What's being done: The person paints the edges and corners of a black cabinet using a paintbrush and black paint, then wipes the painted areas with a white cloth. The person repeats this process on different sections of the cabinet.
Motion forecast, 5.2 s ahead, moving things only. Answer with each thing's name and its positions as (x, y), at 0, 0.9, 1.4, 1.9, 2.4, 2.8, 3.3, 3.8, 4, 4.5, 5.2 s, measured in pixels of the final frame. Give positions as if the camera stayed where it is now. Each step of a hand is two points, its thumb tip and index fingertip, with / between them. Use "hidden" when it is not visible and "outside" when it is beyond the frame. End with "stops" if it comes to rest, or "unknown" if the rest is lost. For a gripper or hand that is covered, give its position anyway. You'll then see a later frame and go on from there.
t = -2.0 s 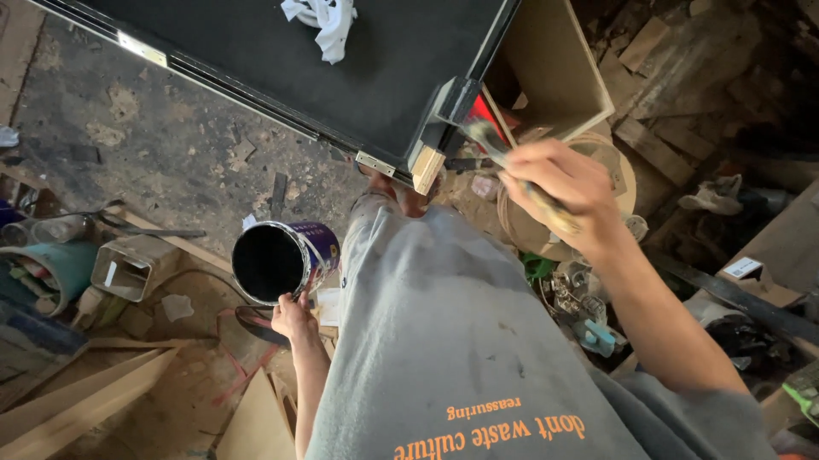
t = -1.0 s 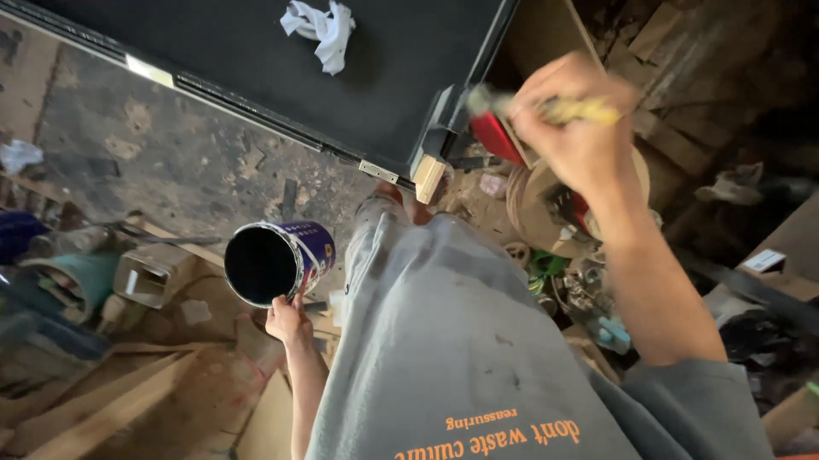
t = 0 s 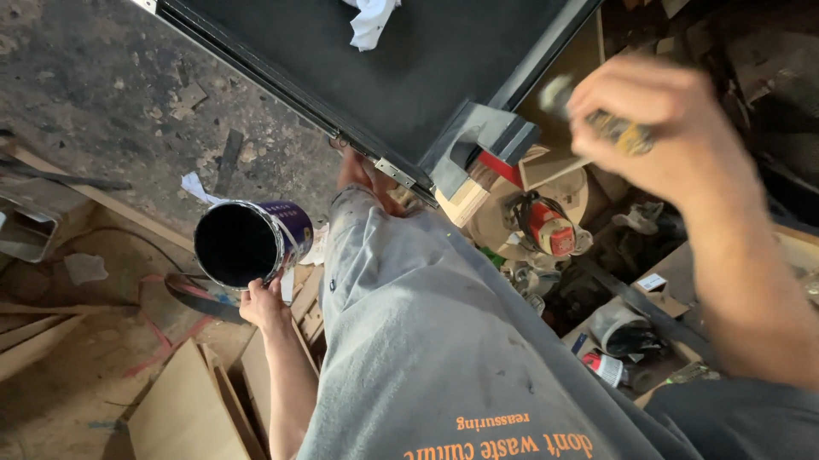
blue can of black paint: (252, 241) (258, 243) (270, 265) (268, 259) (273, 264) (274, 265) (273, 265) (271, 264) (272, 263) (269, 257) (271, 249)
paintbrush with yellow handle: (596, 118) (525, 228) (504, 214) (489, 212) (493, 213) (512, 192) (506, 207) (520, 191) (527, 180) (537, 252) (572, 245)
left hand: (262, 282)/(261, 287) (269, 283)/(268, 289) (282, 301)/(281, 307) (282, 297)/(281, 298) (289, 300)/(288, 306) (290, 300)/(288, 308) (286, 300)/(285, 305) (287, 301)/(284, 301) (286, 301)/(285, 304) (279, 295)/(275, 294) (279, 290)/(275, 289)
right hand: (579, 124)/(576, 123) (499, 223)/(500, 227) (489, 216)/(485, 217) (470, 218)/(473, 224) (479, 231)/(475, 230) (495, 200)/(488, 204) (486, 215)/(480, 215) (495, 199)/(488, 205) (507, 190)/(498, 194) (512, 245)/(526, 243) (540, 235)/(552, 238)

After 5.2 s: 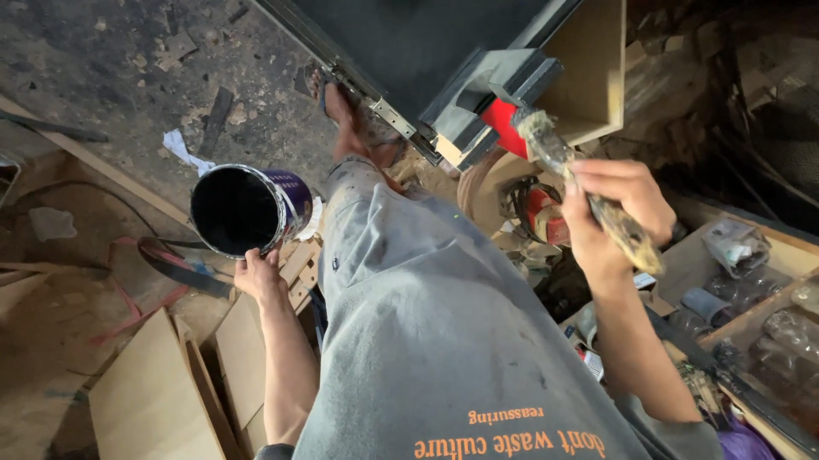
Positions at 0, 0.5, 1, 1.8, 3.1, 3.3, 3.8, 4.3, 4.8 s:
blue can of black paint: (250, 210) (254, 216) (251, 212) (245, 213) (174, 255) (147, 270) (159, 270) (118, 278) (178, 228)
paintbrush with yellow handle: (582, 189) (571, 195) (516, 233) (512, 84) (158, 284) (103, 315) (177, 307) (123, 271) (311, 167)
left hand: (255, 253)/(251, 252) (262, 256)/(257, 254) (261, 254)/(259, 253) (264, 255)/(259, 262) (186, 293)/(184, 281) (169, 309)/(158, 303) (149, 336)/(135, 308) (113, 346)/(95, 313) (166, 295)/(154, 284)
right hand: (547, 177)/(560, 182) (550, 188)/(558, 199) (509, 225)/(512, 218) (499, 89)/(500, 87) (23, 359)/(11, 357) (98, 317)/(90, 313) (173, 313)/(154, 310) (121, 280)/(112, 270) (333, 140)/(336, 130)

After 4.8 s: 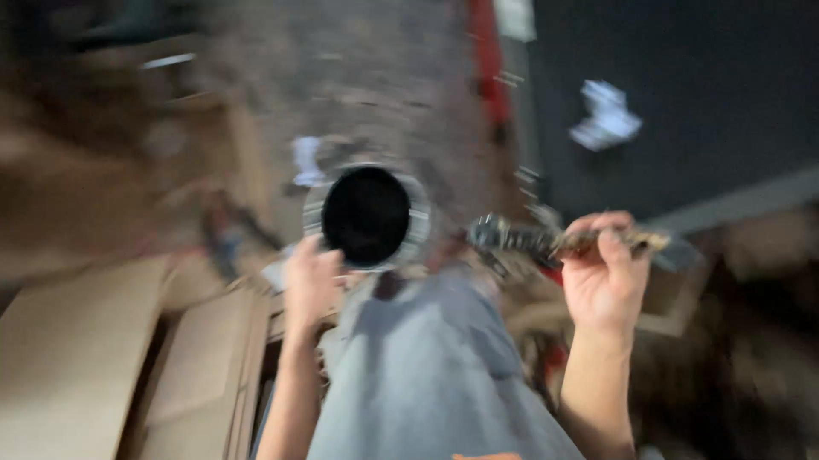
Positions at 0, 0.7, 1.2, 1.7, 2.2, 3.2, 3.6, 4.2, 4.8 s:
blue can of black paint: (367, 216) (338, 261) (340, 269) (330, 251) (323, 254) (361, 199) (343, 198) (344, 181) (285, 115)
paintbrush with yellow handle: (566, 240) (729, 276) (724, 271) (665, 265) (667, 253) (661, 443) (718, 459) (815, 115) (637, 123)
left hand: (320, 257)/(315, 243) (328, 307)/(327, 305) (334, 311)/(335, 305) (320, 294)/(321, 290) (314, 296)/(316, 292) (320, 222)/(320, 213) (307, 226)/(296, 226) (309, 221)/(310, 225) (256, 158)/(254, 152)
right hand: (610, 235)/(605, 230) (705, 279)/(706, 273) (702, 278)/(697, 271) (650, 274)/(648, 268) (648, 257)/(650, 260) (680, 445)/(664, 440) outside/(714, 447) (783, 123)/(814, 117) (587, 108)/(591, 105)

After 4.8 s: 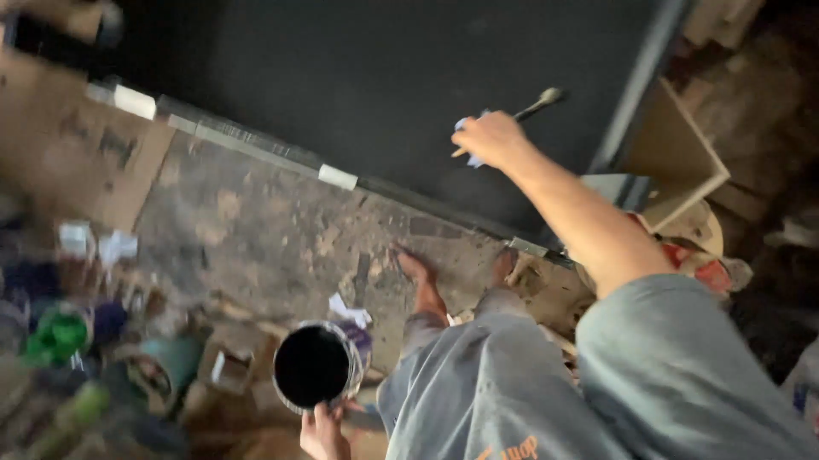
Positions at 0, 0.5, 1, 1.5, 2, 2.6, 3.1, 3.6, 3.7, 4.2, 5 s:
blue can of black paint: (320, 364) (307, 334) (343, 312) (366, 324) (376, 334) (388, 332) (382, 331) (439, 316) (444, 327) (468, 378) (469, 366)
paintbrush with yellow handle: (508, 120) (573, 152) (651, 190) (674, 205) (678, 219) (710, 210) (745, 169) (733, 114) (737, 102) (674, 95) (636, 104)
crumpled white cloth: (470, 141) (549, 158) (651, 180) (679, 171) (679, 185) (691, 188) (702, 145) (693, 102) (690, 95) (605, 100) (597, 160)
left hand: (334, 409)/(329, 408) (319, 380)/(318, 369) (342, 358)/(331, 360) (363, 378)/(356, 379) (373, 384)/(372, 387) (391, 381)/(382, 390) (390, 387)/(394, 375) (462, 361)/(456, 356) (469, 374)/(467, 370) (499, 417)/(500, 421) (503, 402)/(500, 400)

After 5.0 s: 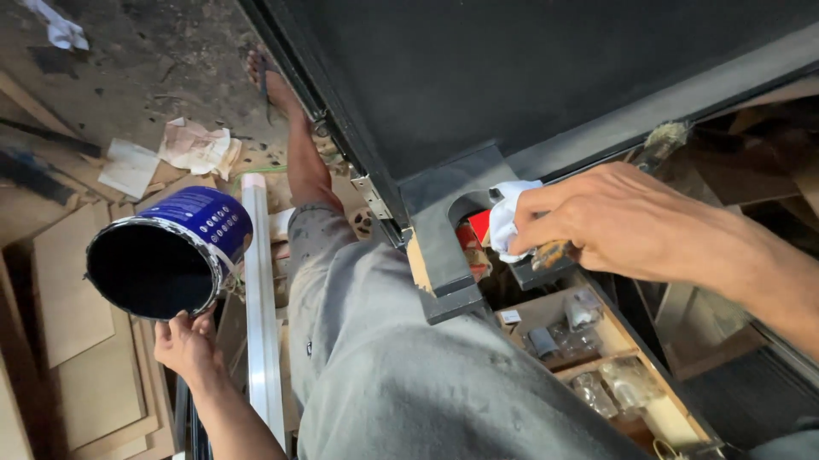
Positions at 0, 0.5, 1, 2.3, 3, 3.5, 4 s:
blue can of black paint: (169, 253) (181, 285) (197, 271) (51, 257) outside outside outside
paintbrush with yellow handle: (612, 194) (633, 178) (662, 239) hidden (259, 347) outside outside
crumpled white cloth: (513, 218) (539, 208) (617, 202) (568, 398) (217, 349) hidden hidden
left hand: (185, 316)/(183, 313) (201, 343)/(201, 341) (211, 330)/(214, 330) (38, 336)/(27, 291) outside outside outside
right hand: (597, 230)/(517, 246) (614, 208)/(541, 236) (676, 234)/(616, 228) (585, 411)/(594, 382) (234, 347)/(229, 328) outside outside

